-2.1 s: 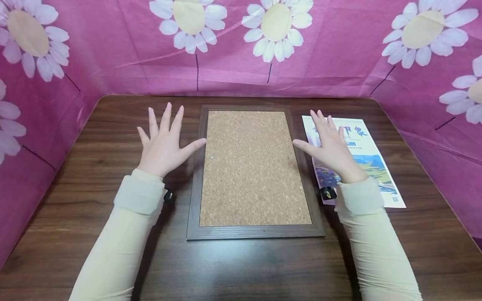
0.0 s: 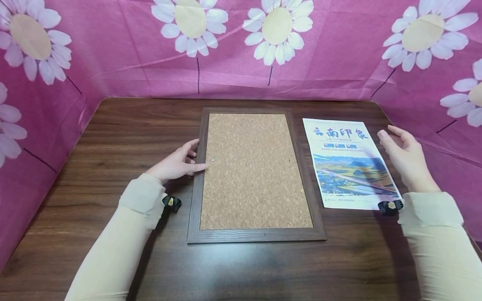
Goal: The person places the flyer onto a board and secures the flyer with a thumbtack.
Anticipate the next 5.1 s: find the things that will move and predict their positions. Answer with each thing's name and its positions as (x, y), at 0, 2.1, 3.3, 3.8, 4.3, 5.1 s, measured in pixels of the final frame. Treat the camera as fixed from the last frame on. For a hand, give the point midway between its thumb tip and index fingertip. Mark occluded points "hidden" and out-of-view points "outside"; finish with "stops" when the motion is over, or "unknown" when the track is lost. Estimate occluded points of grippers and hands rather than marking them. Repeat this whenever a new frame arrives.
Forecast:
colorful travel flyer: (348, 161) hidden (359, 123) (337, 125) (301, 137) (265, 155)

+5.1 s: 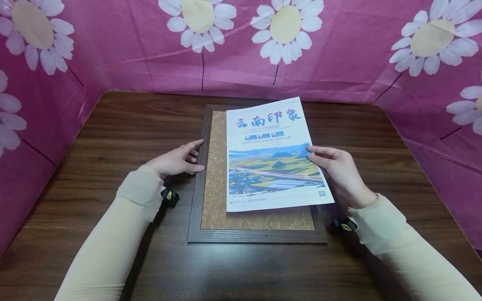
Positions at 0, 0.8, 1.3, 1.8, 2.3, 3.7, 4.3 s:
colorful travel flyer: (270, 156) (256, 163) stops
small thumbtack: hidden hidden hidden hidden (164, 158) (172, 160) (197, 141)
left hand: (206, 153) (206, 153) (206, 153) (198, 143) (176, 139) (174, 160) (199, 141)
right hand: (313, 151) (296, 161) (295, 171) (294, 170) (298, 162) (305, 146) (305, 146)

